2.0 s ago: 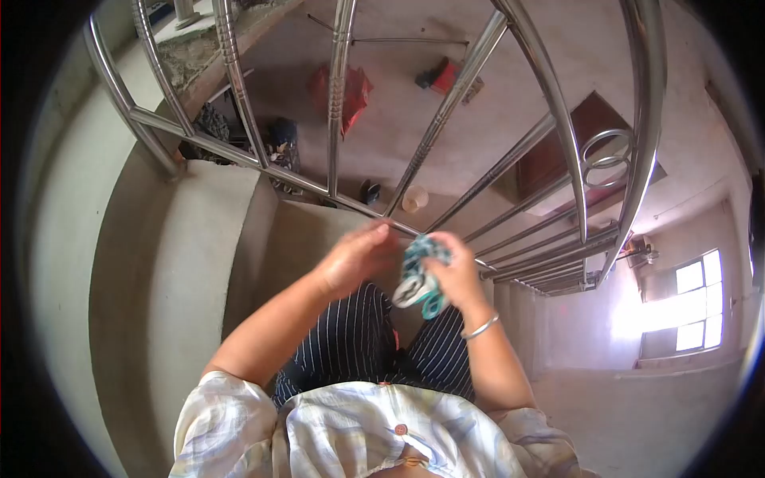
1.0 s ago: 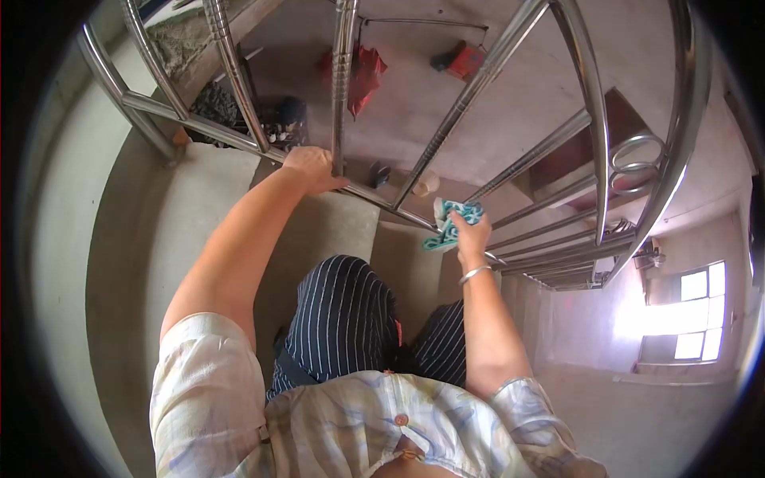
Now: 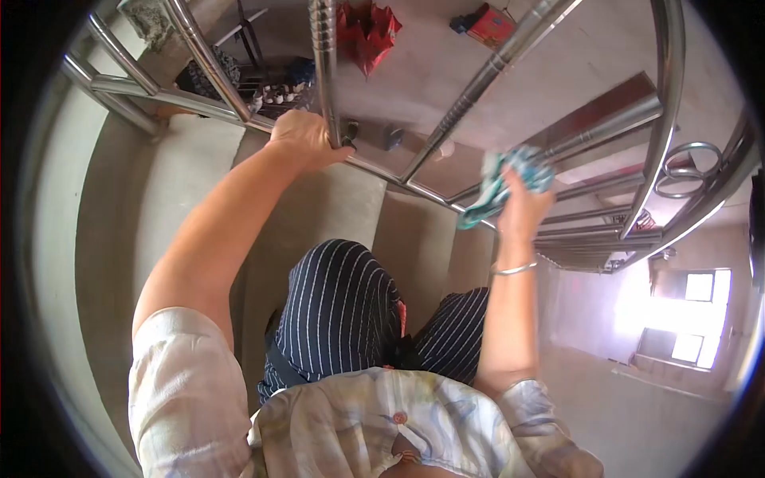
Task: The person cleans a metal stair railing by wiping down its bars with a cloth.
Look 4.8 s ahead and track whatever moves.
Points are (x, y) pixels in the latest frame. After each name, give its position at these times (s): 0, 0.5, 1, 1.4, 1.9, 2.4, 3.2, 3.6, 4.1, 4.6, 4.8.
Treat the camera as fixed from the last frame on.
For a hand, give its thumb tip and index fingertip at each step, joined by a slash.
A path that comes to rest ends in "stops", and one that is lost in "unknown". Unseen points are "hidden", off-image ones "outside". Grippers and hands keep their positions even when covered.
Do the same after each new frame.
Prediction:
teal and white patterned cloth: (508, 180) (452, 202) (577, 218) (505, 213) (565, 198) (491, 216) (595, 212) (507, 228) (608, 187) (514, 224) (558, 209)
right hand: (508, 165)/(523, 158) (455, 188)/(466, 188) (601, 220)/(604, 211) (512, 199)/(525, 202) (575, 186)/(588, 181) (495, 203)/(506, 200) (606, 201)/(614, 207) (519, 221)/(523, 223) (594, 215)/(614, 202) (511, 223)/(516, 216) (564, 211)/(570, 203)

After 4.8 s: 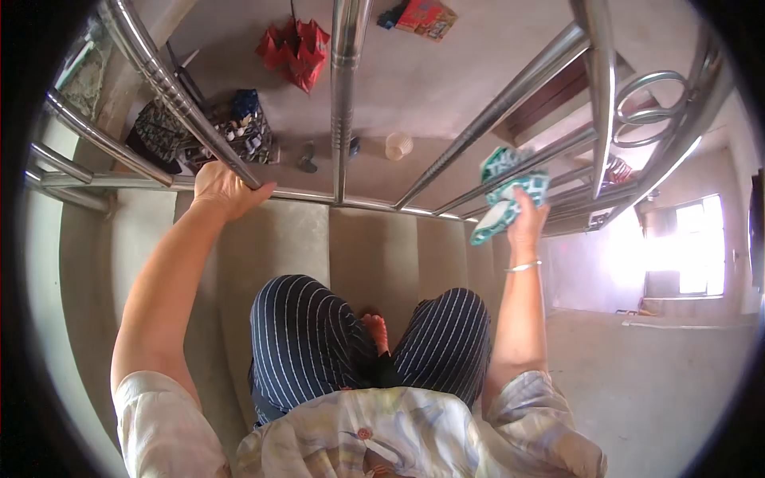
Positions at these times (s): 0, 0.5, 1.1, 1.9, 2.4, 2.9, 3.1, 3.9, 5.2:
teal and white patterned cloth: (510, 189) (537, 202) (591, 196) (595, 169) (635, 167) (635, 125) (632, 129) (613, 170) (699, 172)
right hand: (517, 190)/(523, 179) (545, 189)/(553, 182) (594, 192)/(598, 183) (579, 167)/(592, 158) (668, 165)/(655, 149) (654, 118)/(643, 108) (647, 123)/(645, 113) (619, 167)/(622, 154) (721, 169)/(720, 157)

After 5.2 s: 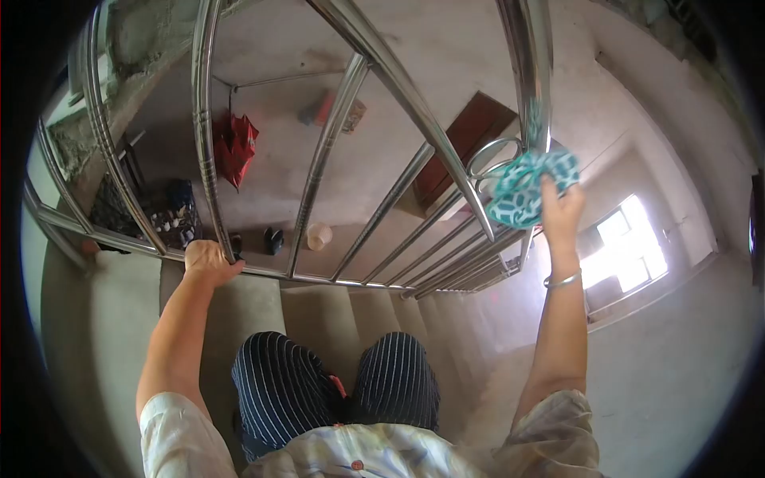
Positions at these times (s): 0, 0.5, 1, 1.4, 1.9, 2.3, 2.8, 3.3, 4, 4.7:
teal and white patterned cloth: (530, 186) (524, 55) (540, 204) (533, 16) outside (336, 3) (443, 155) (348, 76) (308, 223) (314, 205)
right hand: (546, 177)/(546, 169) (529, 44)/(530, 35) (539, 202)/(546, 205) (560, 2)/(543, 3) (529, 11)/outside (302, 18)/(325, 0) (434, 148)/(437, 144) (341, 79)/(356, 46) (292, 237)/(293, 219) (300, 227)/(303, 210)

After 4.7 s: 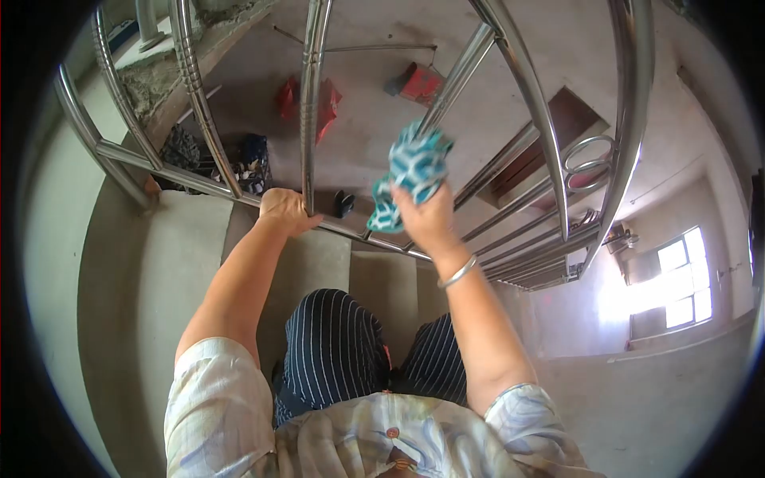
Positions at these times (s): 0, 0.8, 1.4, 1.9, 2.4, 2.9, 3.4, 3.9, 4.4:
teal and white patterned cloth: (412, 170) (428, 224) (494, 180) (417, 251) (435, 109) (392, 243) (297, 27) (305, 198) (492, 145)
right hand: (395, 189)/(400, 173) (417, 227)/(421, 222) (502, 162)/(514, 153) (410, 239)/(417, 236) (438, 83)/(445, 54) (377, 231)/(386, 216) (277, 3)/(288, 4) (296, 202)/(306, 195) (484, 136)/(490, 113)

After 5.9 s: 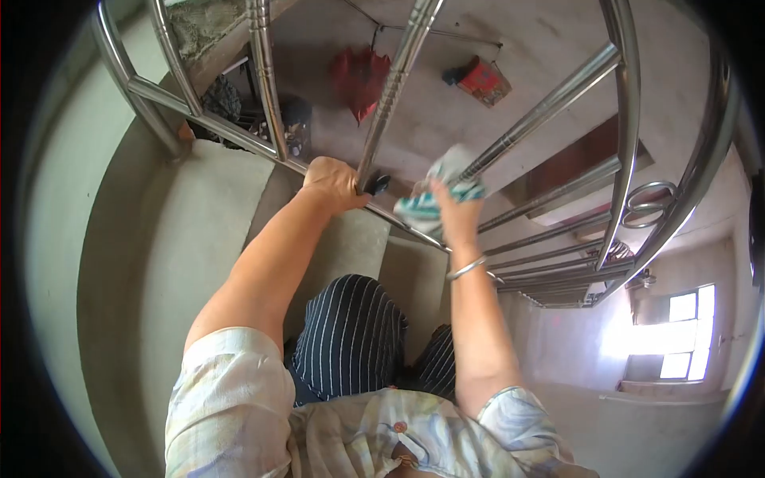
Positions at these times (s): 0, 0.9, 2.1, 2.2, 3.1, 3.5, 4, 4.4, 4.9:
teal and white patterned cloth: (441, 191) (464, 188) (542, 109) (481, 163) (567, 185) (472, 225) (569, 173) (459, 235) (537, 199)
right hand: (435, 182)/(445, 175) (456, 173)/(465, 164) (544, 94)/(544, 87) (463, 157)/(460, 160) (566, 169)/(571, 173) (470, 219)/(482, 218) (562, 168)/(569, 166) (448, 234)/(460, 229) (536, 188)/(551, 182)

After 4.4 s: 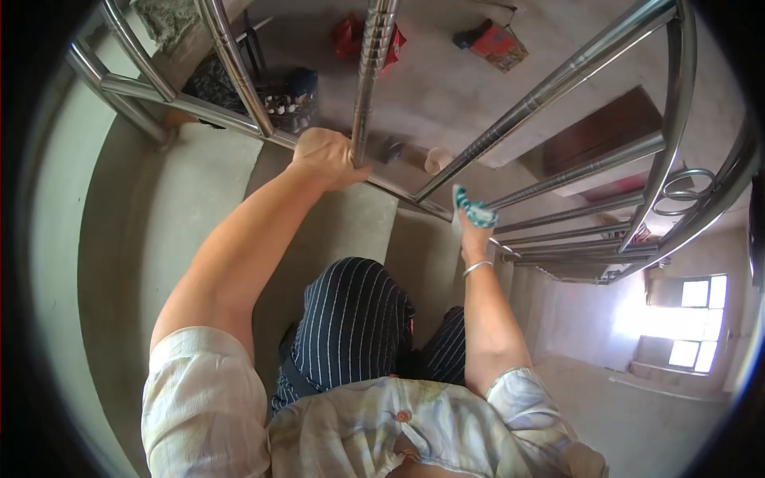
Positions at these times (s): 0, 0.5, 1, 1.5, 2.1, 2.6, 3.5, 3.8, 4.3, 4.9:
teal and white patterned cloth: (472, 210) (561, 177) (483, 207) (557, 234) (521, 224) (606, 204) (603, 151) (509, 193) (531, 168) (436, 179)
right hand: (460, 209)/(474, 204) (561, 164)/(577, 158) (473, 202)/(483, 200) (550, 228)/(559, 225) (514, 218)/(523, 219) (595, 199)/(602, 194) (585, 161)/(596, 143) (502, 187)/(513, 180) (515, 185)/(516, 167) (424, 175)/(432, 170)

